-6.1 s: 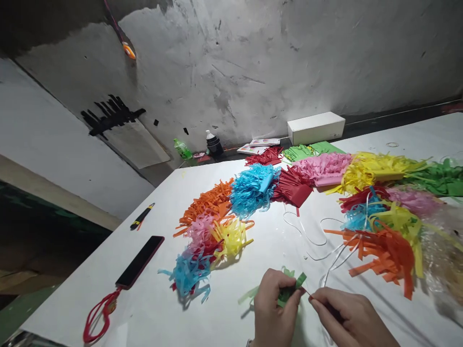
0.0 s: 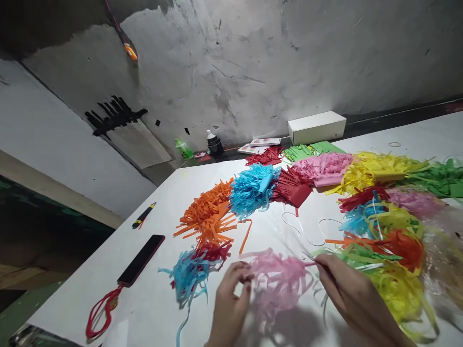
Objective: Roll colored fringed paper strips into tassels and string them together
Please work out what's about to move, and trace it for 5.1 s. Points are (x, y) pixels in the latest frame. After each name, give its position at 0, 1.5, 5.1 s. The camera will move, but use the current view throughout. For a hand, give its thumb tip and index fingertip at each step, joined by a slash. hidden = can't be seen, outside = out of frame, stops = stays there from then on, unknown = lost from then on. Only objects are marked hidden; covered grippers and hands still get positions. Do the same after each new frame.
pink paper tassel: (278, 281) (299, 316) (336, 262)
red paper tassel: (214, 254) (214, 254) (272, 299)
long metal needle: hidden (308, 285) (293, 281)
left hand: (245, 280)/(252, 278) (298, 287)/(306, 284) (301, 300)/(305, 294)
right hand: (321, 269)/(313, 269) (317, 296)/(311, 304) (304, 294)/(314, 321)

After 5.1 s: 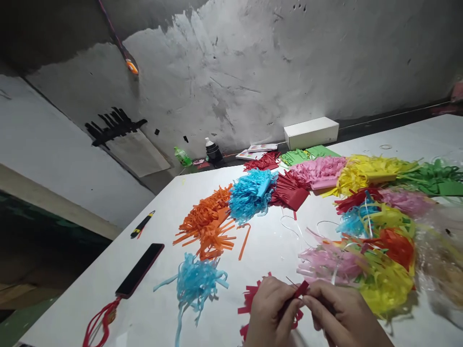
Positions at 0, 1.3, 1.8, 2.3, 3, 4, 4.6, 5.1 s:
red paper tassel: (273, 304) (334, 259) stops
light blue paper tassel: (196, 281) (196, 281) (200, 289) (252, 306) (269, 306) (296, 325) (287, 304) (294, 321)
long metal needle: (292, 282) hidden hidden (287, 279) hidden (303, 293) (304, 276) hidden
left hand: (301, 301)/(304, 295) (282, 323)/(289, 311) (194, 259)/(192, 255) (240, 309)/(250, 312) (254, 275)/(254, 275) (291, 296)/(289, 295) (280, 290)/(268, 270) (294, 293)/(299, 299)

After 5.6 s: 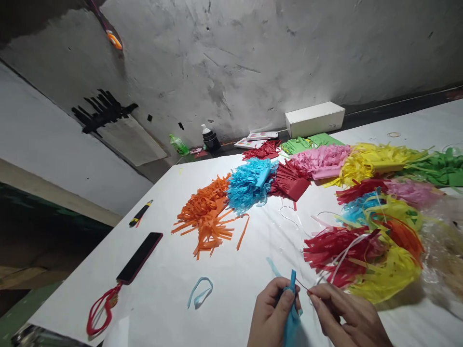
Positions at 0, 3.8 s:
light blue paper tassel: (292, 315) (323, 259)
orange paper tassel: (211, 232) (284, 296)
left hand: (293, 290)/(298, 294) (301, 296)/(294, 293)

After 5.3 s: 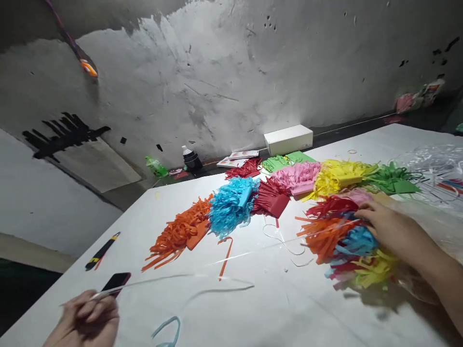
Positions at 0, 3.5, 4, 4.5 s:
multicolored tassel garland on white string: (351, 241) (268, 285) (207, 291) (246, 292)
right hand: (364, 222)/(350, 219) (302, 257)/(294, 241) (319, 269)/(325, 273) unknown

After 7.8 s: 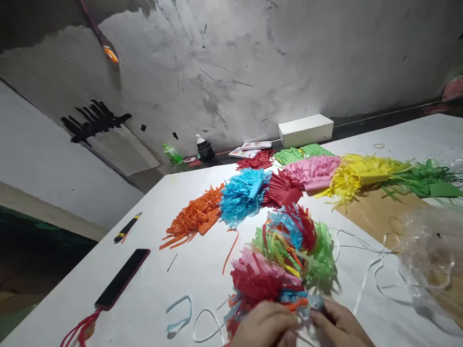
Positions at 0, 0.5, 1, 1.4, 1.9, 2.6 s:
multicolored tassel garland on white string: (279, 265) (290, 274) (294, 307) (274, 315) (288, 311) (281, 317)
right hand: (307, 307)/(305, 320) (347, 311)/(350, 334) (363, 294)/(363, 307) (358, 265)/(347, 251) (300, 286)/(302, 304) (302, 305)/(298, 325)

